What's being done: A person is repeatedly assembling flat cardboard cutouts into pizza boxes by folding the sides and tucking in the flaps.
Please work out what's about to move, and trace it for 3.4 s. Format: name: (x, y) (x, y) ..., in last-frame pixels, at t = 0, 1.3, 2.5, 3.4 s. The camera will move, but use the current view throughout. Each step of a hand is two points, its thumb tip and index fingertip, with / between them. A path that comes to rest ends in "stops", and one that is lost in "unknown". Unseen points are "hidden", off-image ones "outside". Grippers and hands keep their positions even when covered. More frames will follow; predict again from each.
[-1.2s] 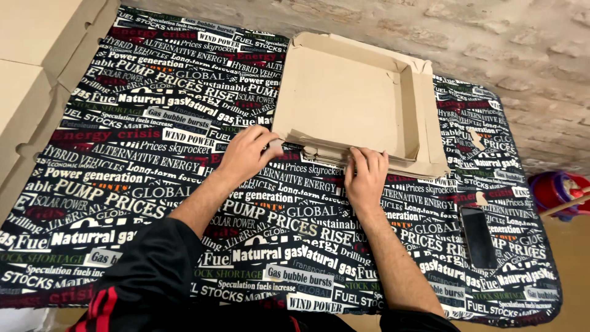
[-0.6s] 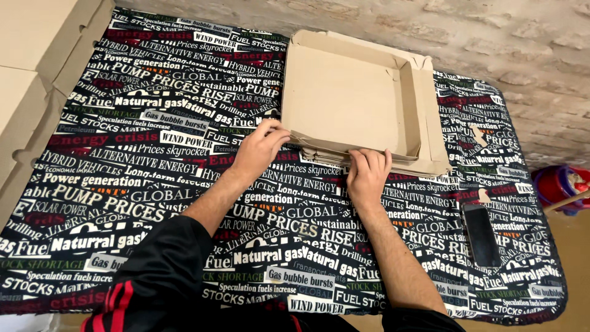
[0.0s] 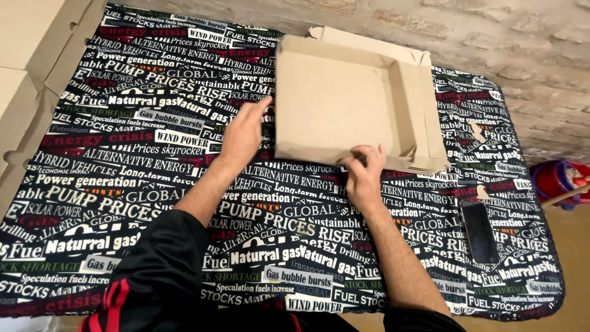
partly folded cardboard pizza box: (341, 102) (368, 112) stops
left hand: (262, 119)/(273, 103) (286, 142)/(286, 125) (287, 134)/(287, 125) (303, 146)/(309, 132)
right hand: (348, 160)/(343, 162) (339, 165)/(350, 144) (343, 160)/(346, 155) (343, 164)/(345, 152)

